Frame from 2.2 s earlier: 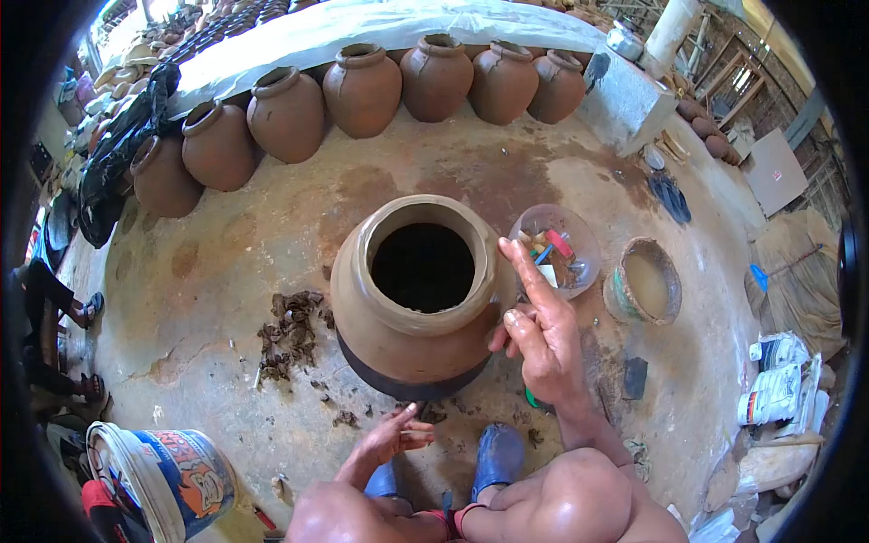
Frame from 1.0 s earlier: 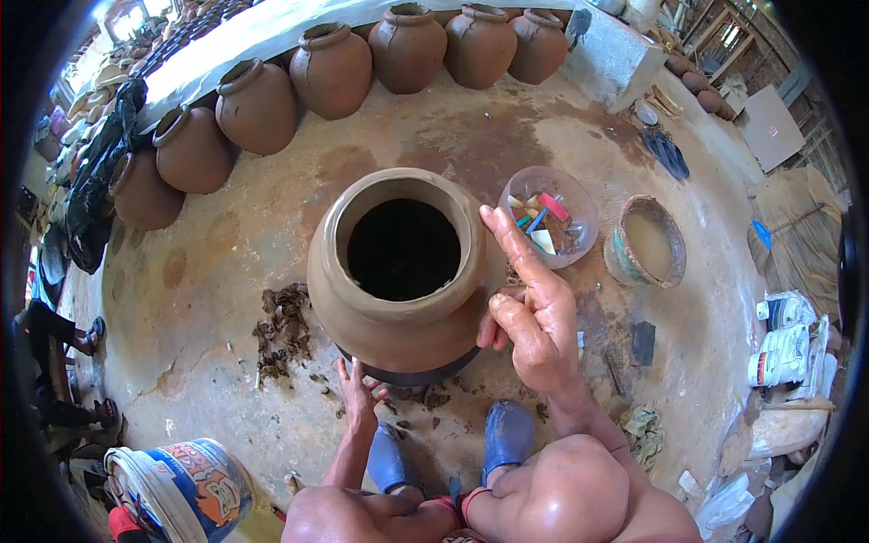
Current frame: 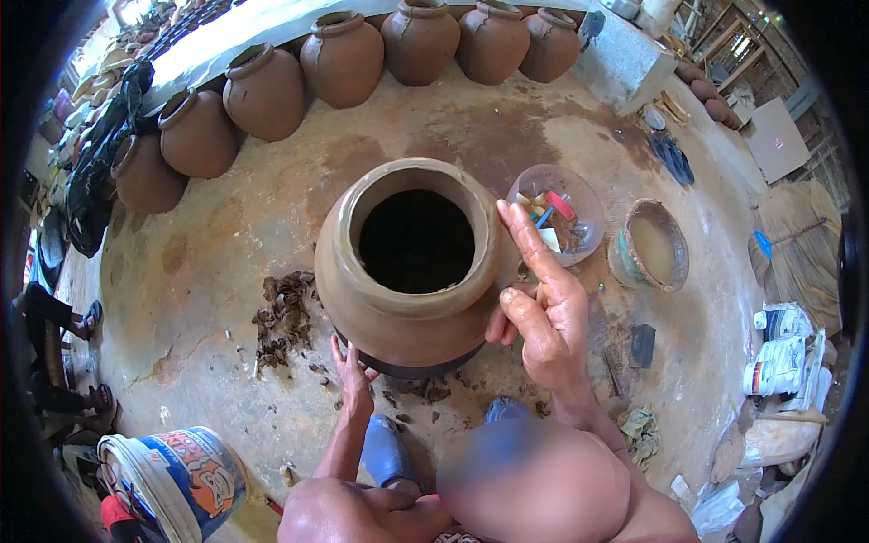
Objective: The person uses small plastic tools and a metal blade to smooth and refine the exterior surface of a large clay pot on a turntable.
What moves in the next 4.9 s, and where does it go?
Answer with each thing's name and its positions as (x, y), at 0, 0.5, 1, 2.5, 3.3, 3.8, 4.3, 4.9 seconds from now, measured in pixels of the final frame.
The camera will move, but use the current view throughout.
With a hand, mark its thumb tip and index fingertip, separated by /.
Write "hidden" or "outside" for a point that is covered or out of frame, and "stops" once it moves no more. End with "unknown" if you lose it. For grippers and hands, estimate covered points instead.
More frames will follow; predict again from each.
large wet clay pot: (414, 263) (420, 251) (416, 262) (420, 261) (430, 300) (437, 305) (439, 309) (433, 290)
left hand: (353, 340)/(335, 338) (349, 327)/(334, 321) (346, 328)/(332, 325) (329, 295)/(330, 279) (341, 290)/(354, 282) stops
right hand: (518, 299)/(518, 207) (521, 301)/(521, 209) (518, 304)/(520, 213) (516, 223)/(487, 226) (486, 269)/(471, 280) (487, 277)/(474, 290) (490, 281)/(476, 293) (500, 266)/(482, 275)

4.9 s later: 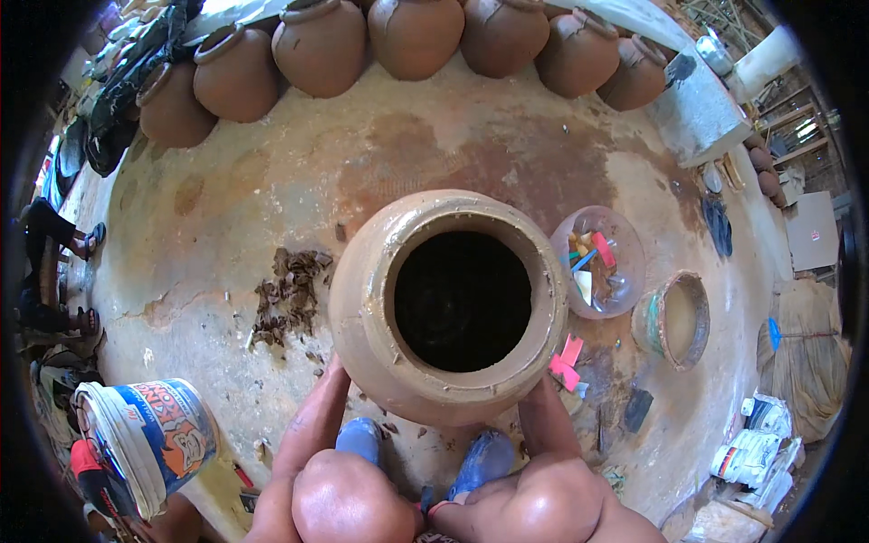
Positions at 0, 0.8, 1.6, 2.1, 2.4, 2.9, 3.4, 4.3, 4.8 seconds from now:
large wet clay pot: (449, 307) (456, 286) (443, 278) (447, 279) (411, 261) (367, 246) (360, 246) (355, 252) (361, 254)
dark round turntable: hidden (371, 359) (413, 387) (404, 387) (465, 372) (456, 337) (455, 331) (458, 332) (464, 337)
large red plastic scraper: (563, 372) (563, 372) (563, 372) (563, 372) (563, 372) (563, 372) (573, 379) (545, 337) (570, 339)
left hand: (355, 288)/(366, 277) (337, 286)/(335, 274) (362, 361)/(343, 350) (359, 361)/(340, 345) (349, 363)/(329, 346) (328, 352)/(314, 338) (339, 353)/(331, 344) (340, 355)/(334, 347) (341, 357)/(337, 350)
right hand: (525, 301)/(502, 301) (658, 355)/(623, 248) (636, 432)/(611, 270) (651, 446)/(619, 268) (677, 341)/(694, 305) (566, 398)/(576, 393) (562, 384)/(565, 375) (535, 346)/(537, 340) (553, 346)/(556, 347)

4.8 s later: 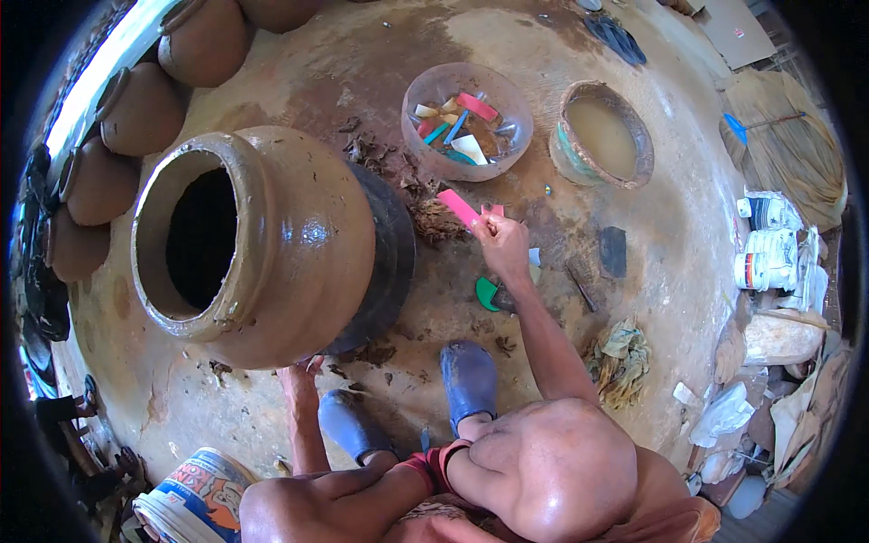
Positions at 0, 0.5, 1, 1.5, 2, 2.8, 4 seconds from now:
large wet clay pot: (254, 247) (257, 253) (268, 267) (250, 258) (208, 251) (189, 250) (215, 248)
dark round turntable: (386, 263) (385, 261) (396, 263) (381, 262) (324, 278) (307, 278) (333, 279)
large red plastic scraper: (462, 209) (511, 164) (477, 114) (490, 84) (349, 204) (356, 216) (368, 224)
left hand: (286, 345)/(285, 340) (279, 347)/(278, 337) (307, 370)/(297, 356) (250, 321)/(254, 312) (244, 312)/(247, 304) (250, 326)/(249, 316) (295, 329)/(320, 340)
right hand: (474, 225)/(480, 225) (528, 169)/(536, 157) (490, 125)/(484, 120) (486, 89)/(498, 89) (355, 221)/(354, 214) (362, 235)/(358, 225) (374, 248)/(368, 236)

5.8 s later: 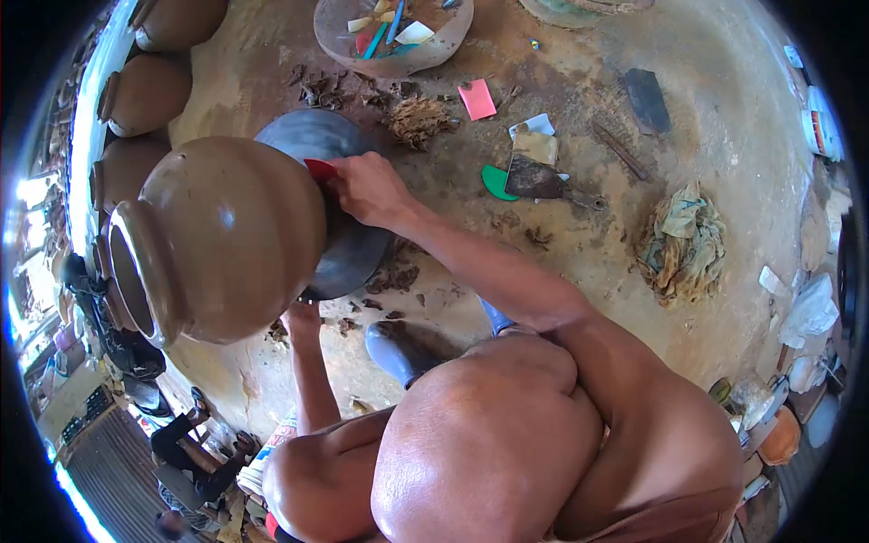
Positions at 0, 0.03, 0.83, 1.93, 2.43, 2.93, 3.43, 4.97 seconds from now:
large wet clay pot: (220, 240) (209, 247) (227, 239) (245, 230) (248, 236) (238, 235) (248, 234) (225, 236)
dark round turntable: (339, 217) (329, 220) (344, 216) (359, 212) (365, 212) (356, 212) (366, 212) (346, 216)
large red plastic scraper: (320, 170) (308, 173) (325, 160) (338, 169) (346, 175) (332, 172) (345, 178) (320, 199)
left hand: (290, 279)/(308, 270) (290, 279)/(306, 268) (304, 280)/(325, 274) (307, 282)/(321, 270) (324, 282)/(341, 267) (338, 280)/(360, 272) (339, 280)/(365, 274) (278, 285)/(285, 269)
right hand: (345, 186)/(333, 178) (344, 188)/(332, 179) (349, 182)/(342, 170) (356, 195)/(351, 181) (366, 200)/(356, 185) (364, 194)/(356, 179) (368, 202)/(360, 188) (347, 216)/(336, 207)

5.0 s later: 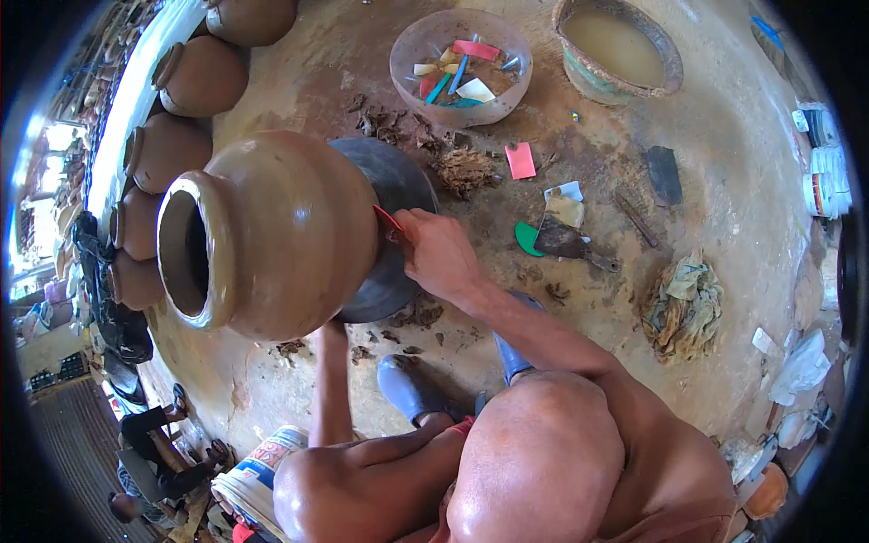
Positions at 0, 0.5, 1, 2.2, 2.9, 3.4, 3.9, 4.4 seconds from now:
large wet clay pot: (269, 236) (291, 233) (314, 228) (296, 226) (319, 223) (306, 221) (298, 230) (307, 220)
dark round turntable: (390, 247) (408, 245) (429, 243) (416, 248) (441, 249) (426, 252) (416, 257) (424, 257)
large red plastic scraper: (388, 221) (403, 218) (426, 210) (384, 186) (400, 188) (382, 188) (379, 204) (384, 198)
left hand: (312, 296)/(319, 284) (339, 291)/(345, 279) (370, 299)/(379, 294) (322, 298)/(328, 283) (383, 302)/(406, 303) (337, 300)/(357, 299) (329, 303)/(342, 290) (325, 303)/(341, 293)
right hand: (409, 243)/(402, 233) (424, 242)/(417, 229) (447, 234)/(440, 221) (413, 222)/(400, 195) (430, 211)/(414, 192) (416, 216)/(402, 193) (416, 227)/(400, 210) (416, 226)/(400, 207)

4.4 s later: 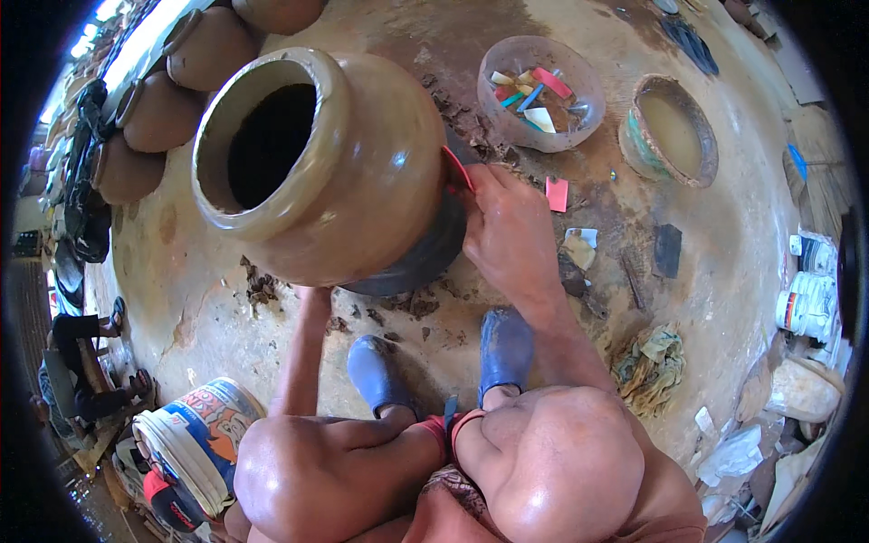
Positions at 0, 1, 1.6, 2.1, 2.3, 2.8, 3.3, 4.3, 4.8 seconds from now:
large wet clay pot: (322, 167) (308, 173) (309, 173) (308, 166) (296, 169) (335, 168) (342, 168) (339, 166) (355, 169)
dark round turntable: (425, 244) (414, 240) (427, 233) (426, 237) (411, 239) (438, 245) (440, 252) (436, 261) (451, 266)
large red plastic scraper: (458, 170) (449, 194) (457, 86) (457, 121) (426, 125) (445, 141) (438, 150) (434, 168) (447, 184)
left hand: (311, 258)/(328, 253) (327, 256)/(337, 257) (317, 236)/(322, 231) (329, 259)/(345, 263) (327, 267)/(322, 256) (341, 258)/(349, 258) (350, 264)/(366, 263) (391, 279)/(407, 282) (416, 288)/(431, 298)
right hand: (477, 209)/(471, 185) (474, 229)/(471, 204) (476, 112)/(468, 79) (485, 148)/(466, 113) (458, 153)/(436, 114) (487, 167)/(456, 124) (478, 169)/(445, 131) (475, 183)/(440, 148) (491, 193)/(453, 164)

